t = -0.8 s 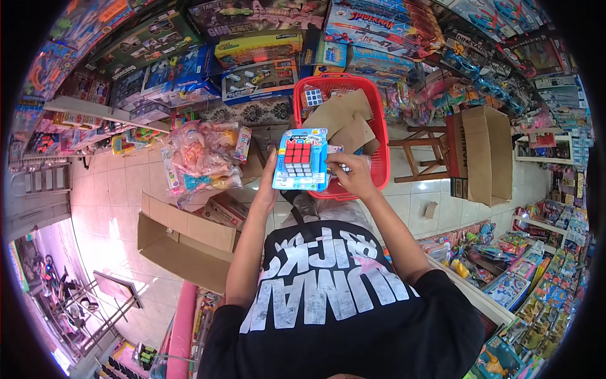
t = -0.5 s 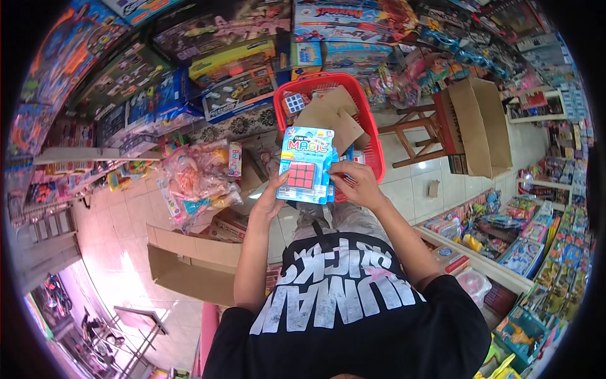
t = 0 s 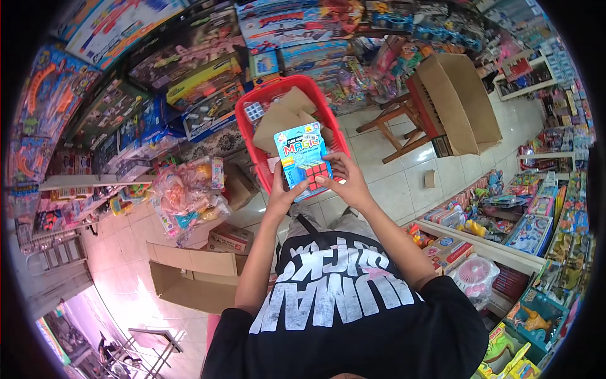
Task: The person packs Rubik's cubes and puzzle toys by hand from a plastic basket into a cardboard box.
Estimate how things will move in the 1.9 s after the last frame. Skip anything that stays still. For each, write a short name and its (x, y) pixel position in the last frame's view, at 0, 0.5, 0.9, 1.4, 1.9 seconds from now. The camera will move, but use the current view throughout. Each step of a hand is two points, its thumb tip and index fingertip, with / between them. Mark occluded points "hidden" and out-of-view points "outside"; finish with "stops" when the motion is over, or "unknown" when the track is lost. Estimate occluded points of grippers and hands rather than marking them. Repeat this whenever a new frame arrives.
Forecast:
blue blister pack with red-faced Rubik's cube: (304, 161) (427, 186) (475, 196) (486, 172) (497, 142)
blue blister pack with green-faced Rubik's cube: hidden (405, 194) (450, 191) (472, 158) (483, 127)
left hand: (308, 182)/(290, 157) (413, 205)/(400, 183) (448, 195)/(443, 186) (470, 164)/(466, 157) (485, 142)/(479, 126)
right hand: (318, 180)/(326, 160) (436, 202)/(438, 187) (478, 213)/(478, 203) (485, 182)/(489, 177) (496, 150)/(499, 150)

